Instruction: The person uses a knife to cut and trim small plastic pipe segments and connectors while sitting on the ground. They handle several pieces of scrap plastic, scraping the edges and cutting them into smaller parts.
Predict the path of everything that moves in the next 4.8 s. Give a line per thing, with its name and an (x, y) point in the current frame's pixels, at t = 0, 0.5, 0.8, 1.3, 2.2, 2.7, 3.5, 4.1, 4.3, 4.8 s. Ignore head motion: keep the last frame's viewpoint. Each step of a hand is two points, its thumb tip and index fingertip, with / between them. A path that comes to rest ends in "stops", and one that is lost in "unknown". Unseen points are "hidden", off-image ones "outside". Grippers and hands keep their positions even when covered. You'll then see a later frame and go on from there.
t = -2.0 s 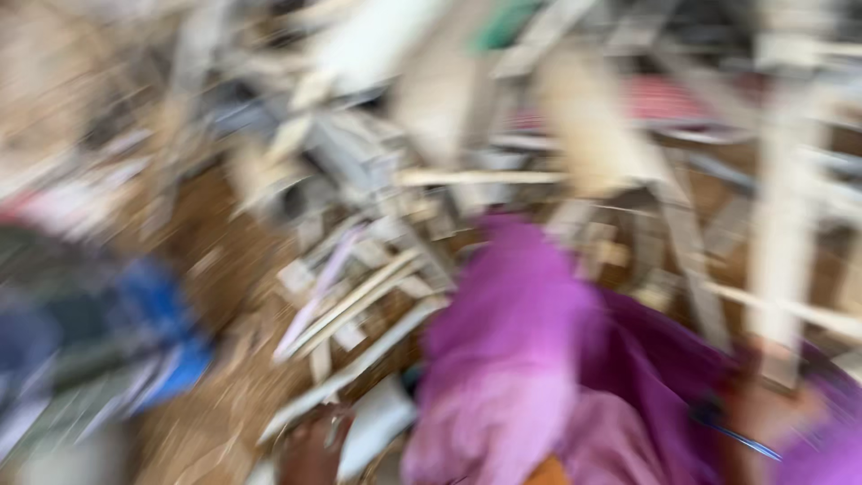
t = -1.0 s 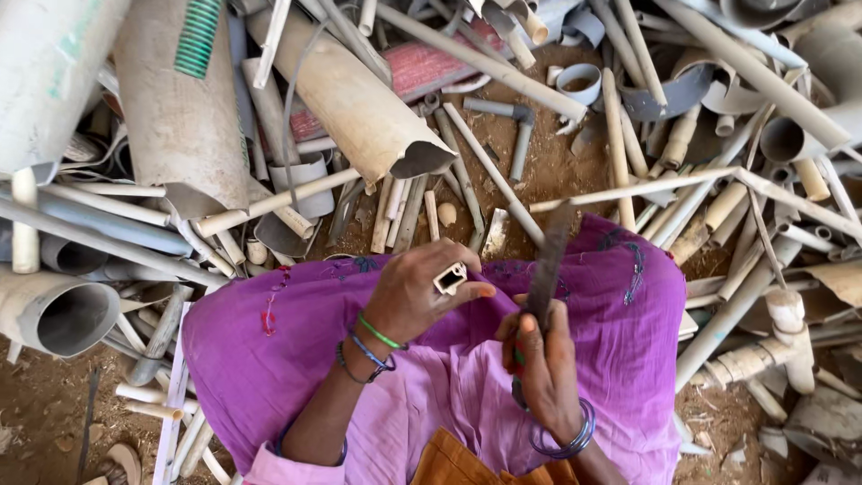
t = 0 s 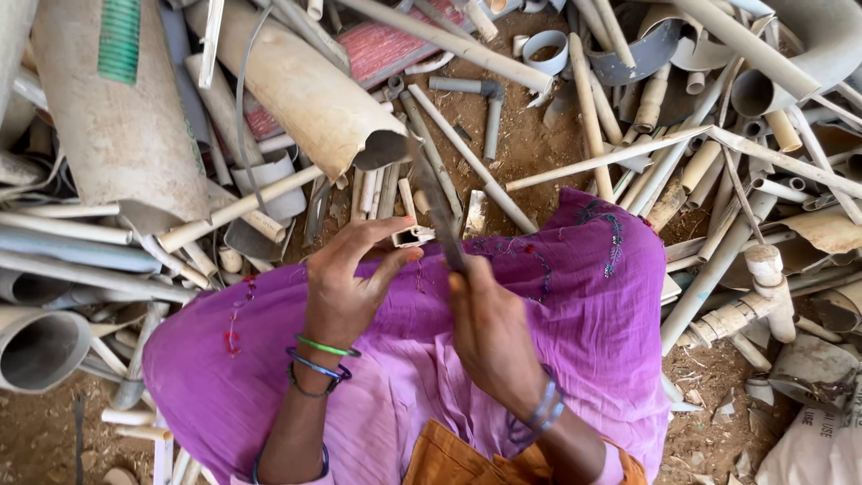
knife with green and red handle: (444, 229) (429, 242) (583, 230) (547, 265) (550, 278) (454, 256) (442, 256) (436, 257) (459, 272) (485, 261)
white rectangular plastic channel: (414, 237) (409, 242) (417, 247) (424, 254) (426, 255) (426, 261) (421, 259) (421, 244) (334, 242) (181, 286)
left hand: (418, 257)/(404, 223) (421, 258)/(406, 226) (427, 265)/(412, 237) (426, 274)/(412, 246) (420, 282)/(408, 257) (414, 299)/(408, 269) (386, 288)/(383, 254) (430, 251)/(416, 233) (287, 243)/(307, 214) outside/(36, 310)
right hand: (459, 288)/(464, 289) (446, 299)/(454, 298) (552, 283)/(524, 263) (486, 300)/(485, 291) (515, 326)/(515, 313) (474, 318)/(476, 324) (455, 289)/(458, 292) (429, 303)/(441, 288) (453, 294)/(464, 268) (460, 280)/(463, 279)

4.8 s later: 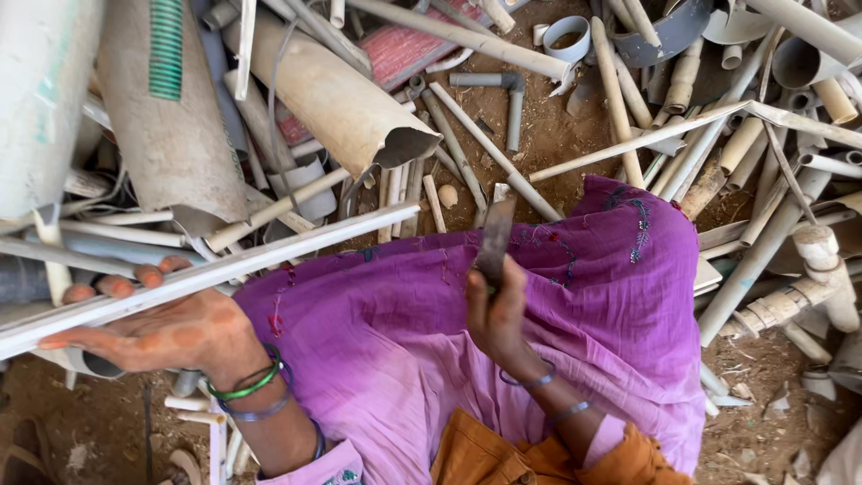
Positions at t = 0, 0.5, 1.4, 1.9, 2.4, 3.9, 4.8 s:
knife with green and red handle: (493, 249) (506, 261) (611, 289) (611, 266) (483, 236) (497, 228) (656, 258)
white rectangular plastic channel: (209, 275) (283, 290) (479, 239) (555, 250) (455, 262) (470, 239) (447, 238)
left hand: (53, 341)/(85, 294) (100, 334)/(157, 326) (343, 249)/(272, 232) (423, 251)/(412, 214) (454, 278)/(449, 235) (470, 265)/(456, 229) (452, 261)/(437, 229)
right hand: (469, 268)/(472, 267) (504, 246)/(488, 221) (678, 262)/(675, 212) (582, 266)/(586, 238) (472, 284)/(459, 260) (518, 309)/(533, 289) (560, 345)/(586, 286)

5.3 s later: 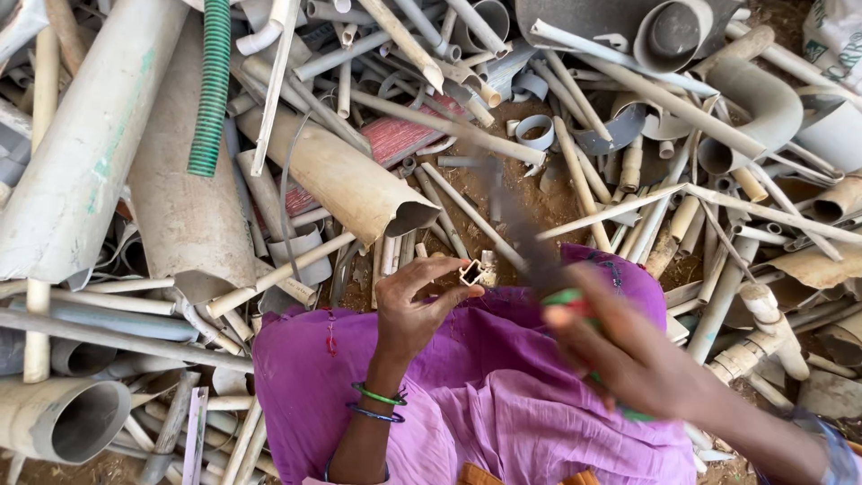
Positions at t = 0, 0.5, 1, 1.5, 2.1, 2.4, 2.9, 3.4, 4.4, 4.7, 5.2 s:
knife with green and red handle: (536, 256) (523, 269) (508, 267) (507, 264) (508, 255) (755, 310) (640, 291) (610, 356) (515, 281) (656, 274) (519, 291)
white rectangular plastic channel: (473, 273) (480, 276) (481, 271) (483, 270) (486, 271) (492, 277) (489, 287) (496, 283) (491, 282) (487, 283) (483, 285)
left hand: (474, 293)/(463, 263) (480, 299)/(468, 270) (485, 292)/(474, 264) (488, 296)/(478, 268) (488, 299)/(478, 271) (491, 300)/(482, 271) (490, 302)/(480, 278) (495, 301)/(485, 277) (492, 301)/(481, 278) (487, 297)/(476, 276) (486, 294)/(472, 271)
right hand: (565, 319)/(551, 311) (554, 328)/(553, 322) (538, 337)/(541, 328) (532, 336)/(546, 327) (532, 325)/(542, 313) (580, 324)/(574, 308) (554, 339)/(565, 323) (567, 364)/(565, 339) (536, 344)/(543, 334) (627, 340)/(606, 304) (551, 329)/(525, 341)

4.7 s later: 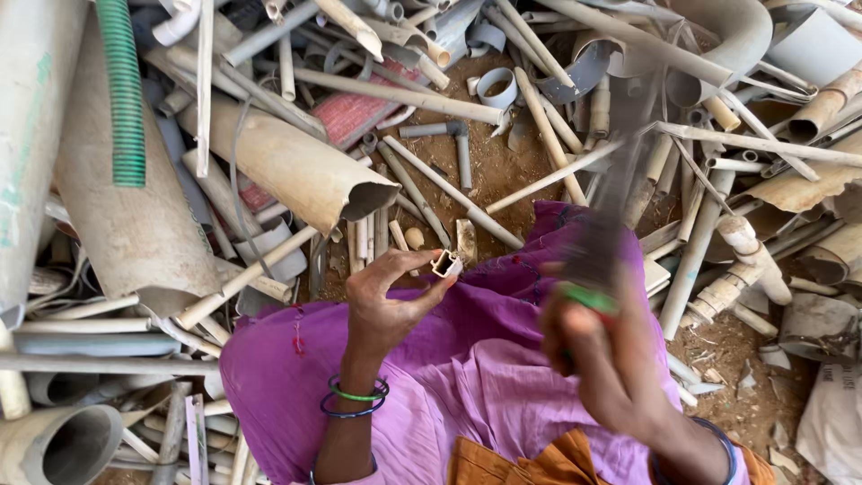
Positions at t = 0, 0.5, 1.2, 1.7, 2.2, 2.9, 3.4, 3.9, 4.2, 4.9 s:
knife with green and red handle: (602, 236) (480, 269) (523, 241) (531, 244) (528, 234) (505, 284) (473, 277) (485, 245) (461, 238) (438, 232)
white rectangular plastic channel: (447, 265) (443, 268) (447, 266) (453, 272) (449, 270) (454, 266) (443, 269) (438, 269) (417, 270) (409, 274)
left hand: (450, 280)/(434, 259) (448, 277)/(431, 255) (451, 275)/(434, 250) (454, 282)/(439, 260) (453, 285)/(436, 264) (457, 284)/(444, 258) (449, 282)/(434, 259) (434, 277)/(420, 251) (398, 266)/(404, 236) (394, 281)/(397, 263)
right hand: (579, 308)/(558, 273) (515, 304)/(493, 319) (525, 304)/(529, 295) (545, 306)/(546, 292) (535, 301)/(533, 286) (520, 292)/(519, 294) (495, 323)/(503, 322) (491, 298)/(501, 288) (444, 271)/(440, 274) (401, 295)/(406, 270)

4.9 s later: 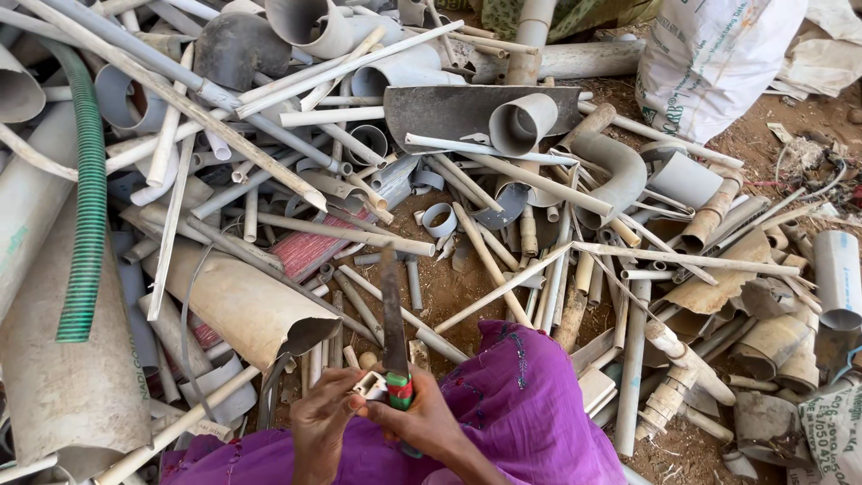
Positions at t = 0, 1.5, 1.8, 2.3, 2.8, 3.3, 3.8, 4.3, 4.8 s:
knife with green and red handle: (395, 344) (377, 428) (381, 442) (375, 441) (334, 449) outside (548, 334) (572, 354) (544, 343)
white rectangular plastic channel: (372, 387) (384, 402) (382, 413) (382, 417) (361, 416) (391, 458) (468, 369) (445, 393) (422, 403)
left hand: (358, 395)/(361, 376) (374, 387)/(381, 382) (364, 389)/(383, 391) (367, 398)/(382, 407) (338, 382)/(351, 386) (285, 387)/(291, 381) (263, 391)/(244, 373) (385, 386)/(389, 373) (463, 412)/(457, 375)
right hand: (362, 410)/(367, 383) (382, 430)/(400, 409) (378, 434)/(389, 412) (368, 442)/(389, 416) (361, 438)/(372, 417) outside (476, 373)/(488, 353) (485, 407)/(482, 381) (496, 396)/(487, 373)

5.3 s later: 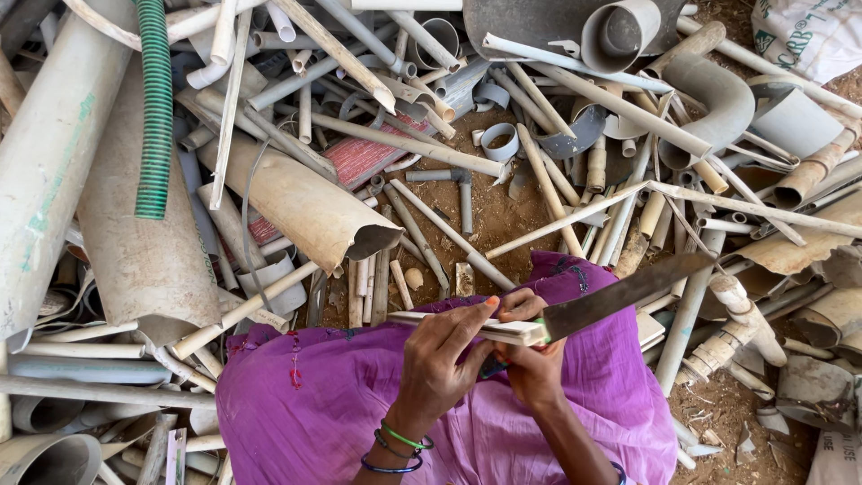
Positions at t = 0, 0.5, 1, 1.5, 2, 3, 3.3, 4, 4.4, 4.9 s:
knife with green and red handle: (599, 304) (574, 360) (585, 332) (513, 321) (467, 313) (404, 418) (387, 423) (393, 419) (384, 425) (382, 421)
white rectangular plastic channel: (471, 326) (483, 316) (480, 305) hidden hidden (175, 246) (185, 254) (209, 251) (214, 255) (220, 255)
left hand: (496, 346)/(490, 304) (474, 337)/(475, 313) (449, 316)/(432, 298) (485, 323)/(478, 328) (443, 263)/(446, 270) (184, 263)/(229, 258) (176, 264)/(222, 260) (196, 243)/(240, 247) (195, 243)/(240, 247) (206, 244)/(247, 251)
right hand: (508, 343)/(508, 319) (469, 349)/(492, 326) (468, 318)/(499, 300) unknown

